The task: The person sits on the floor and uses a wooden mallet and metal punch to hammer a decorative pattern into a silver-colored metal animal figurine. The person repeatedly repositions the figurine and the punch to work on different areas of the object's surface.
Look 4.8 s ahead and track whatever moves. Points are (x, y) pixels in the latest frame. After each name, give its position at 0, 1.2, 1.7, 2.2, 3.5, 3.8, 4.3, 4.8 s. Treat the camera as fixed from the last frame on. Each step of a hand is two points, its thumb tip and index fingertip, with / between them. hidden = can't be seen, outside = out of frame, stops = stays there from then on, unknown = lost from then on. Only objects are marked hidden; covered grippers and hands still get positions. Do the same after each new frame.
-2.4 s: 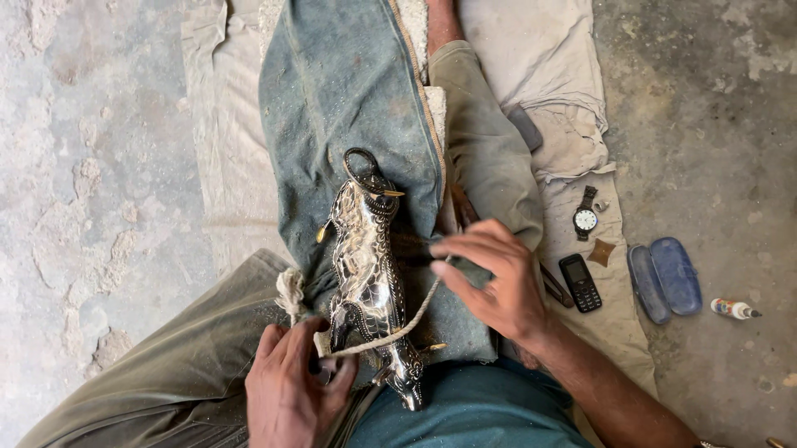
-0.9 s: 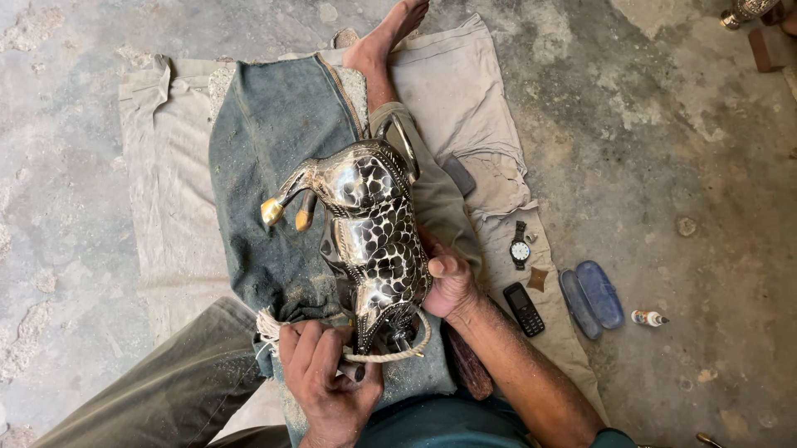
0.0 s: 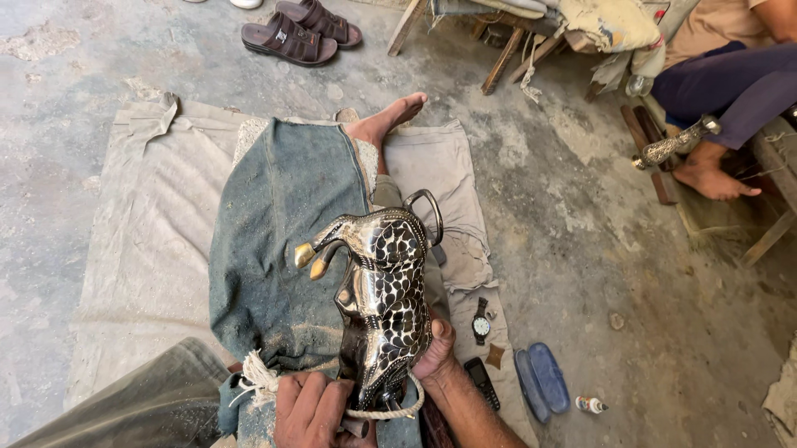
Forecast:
patterned metal bull figurine: (386, 299) (385, 290) (349, 296) (347, 289) stops
wooden mallet stick: (436, 427) (436, 427) (436, 427) (423, 397) (451, 259) (446, 259) (458, 256) (473, 239)
metal punch: (354, 427) (355, 419) (328, 344) (301, 267) (395, 201) (395, 202) (394, 211) (371, 160)
knotted rope loop: (374, 414) (377, 407) (348, 375) (339, 333) stops
left hand: (365, 408)/(347, 385) (363, 395)/(347, 377) (337, 389)/(324, 378) (304, 292)/(309, 274) (363, 193)/(406, 193) (368, 209)/(405, 200) (360, 196)/(407, 206) (373, 181)/(374, 161)
right hand: (434, 323)/(388, 293) (431, 318)/(388, 290) (391, 321)/(384, 284) (408, 428)/(408, 356) (437, 318)/(464, 279) (439, 313)/(466, 275) (440, 311)/(459, 287) (442, 301)/(453, 282)

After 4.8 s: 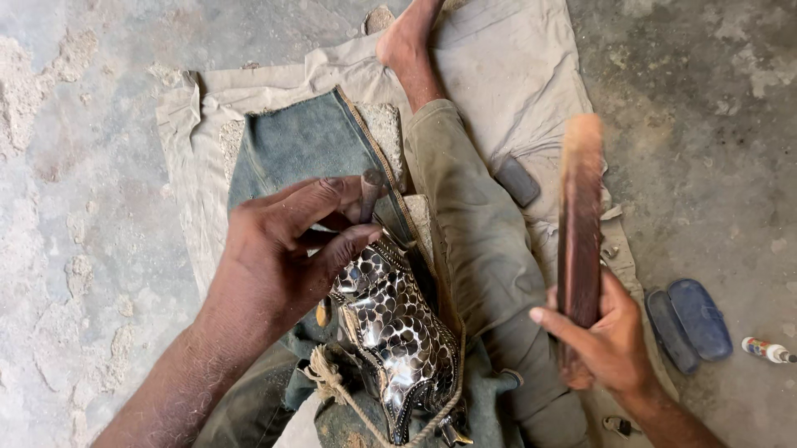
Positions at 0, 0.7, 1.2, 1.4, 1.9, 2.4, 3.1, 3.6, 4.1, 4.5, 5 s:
patterned metal bull figurine: (396, 331) (396, 331) (396, 331) (396, 331) (396, 331) (396, 331) (396, 331) (396, 331) (396, 331) (407, 341) (379, 359)
wooden mallet stick: (579, 249) (550, 150) (539, 107) (494, 111) (464, 138) (432, 85) (488, 160) (548, 324) outside stops
metal punch: (369, 199) (363, 202) (349, 210) (342, 199) (336, 210) (332, 206) (343, 229) (291, 388) outside outside outside
knotted rope loop: (371, 429) (371, 429) (371, 429) (371, 429) (371, 429) (371, 429) (371, 429) (371, 429) outside outside outside
left hand: (380, 238)/(377, 198) (376, 244)/(360, 195) (370, 239)/(344, 224) (362, 237)/(338, 201) (360, 232)/(334, 195) (358, 231)/(328, 201) (362, 236)/(339, 215) (332, 413)/(319, 391) outside outside outside
right hand: (539, 316)/(556, 284) (591, 248)/(599, 158) (612, 193)/(599, 97) (601, 169)/(563, 85) (569, 156)/(529, 85) (558, 153)/(519, 97) (594, 169)/(581, 131) (548, 363)/(548, 310) outside outside outside

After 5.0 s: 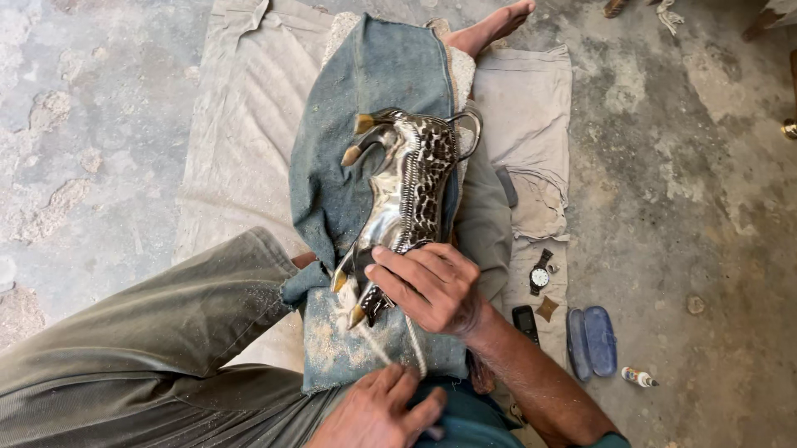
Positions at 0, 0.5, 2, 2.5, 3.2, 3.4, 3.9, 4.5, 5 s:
patterned metal bull figurine: (408, 205) (415, 208) (485, 253) (572, 232) (425, 223) (426, 228) (436, 224) (437, 224) (430, 218)
metal punch: (431, 431) (402, 421) (476, 296) (393, 395) (384, 429) (359, 380) (396, 329) (416, 339) (410, 330)
knotted rope loop: (386, 358) (366, 348) (343, 340) (405, 345) (403, 385) (390, 329) (409, 312) (424, 305) (403, 299)
left hand: (426, 411)/(431, 381) (400, 413)/(408, 369) (488, 320)/(461, 285) (412, 385)/(400, 347) (392, 422)/(386, 383) (370, 376)/(376, 334) (411, 329)/(405, 292) (407, 334)/(431, 278) (412, 318)/(420, 267)
right hand: (382, 284)/(373, 269) (410, 276)/(396, 266) (511, 276)/(499, 267) (554, 302)/(550, 242) (417, 283)/(428, 229) (417, 288)/(424, 238) (458, 324)/(454, 295) (450, 351)/(454, 336) (486, 316)/(496, 280)

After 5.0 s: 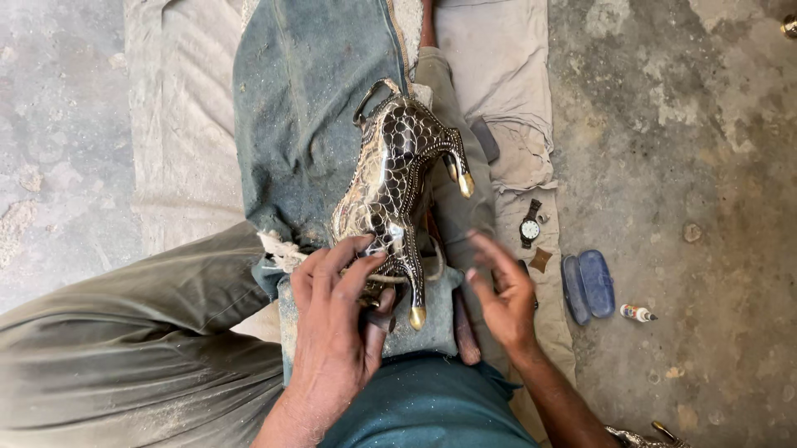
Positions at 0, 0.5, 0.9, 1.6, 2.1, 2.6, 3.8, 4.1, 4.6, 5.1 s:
wooden mallet stick: (464, 324) (454, 300) (536, 308) (545, 163) (472, 68) (478, 49) (613, 196) (628, 210) (575, 270) (557, 261)
metal punch: (379, 320) (364, 319) (304, 248) (333, 198) (342, 192) (344, 190) (414, 245) (412, 240) (442, 243) (448, 250)
left hand: (382, 305)/(377, 252) (387, 300)/(363, 250) (298, 280)/(297, 248) (339, 236)/(337, 188) (338, 234)/(341, 178) (338, 229)/(342, 177) (404, 271)/(407, 238) (409, 268)/(414, 232) (421, 276)/(448, 236) (424, 274)/(451, 235)
right hand: (470, 281)/(476, 243) (450, 334)/(465, 258) (510, 345)/(516, 297) (522, 263)/(543, 215) (558, 180)/(558, 149) (536, 172)/(534, 128) (579, 292)/(597, 229) (573, 336)/(585, 297) (577, 324)/(591, 286) (589, 316)/(599, 276)

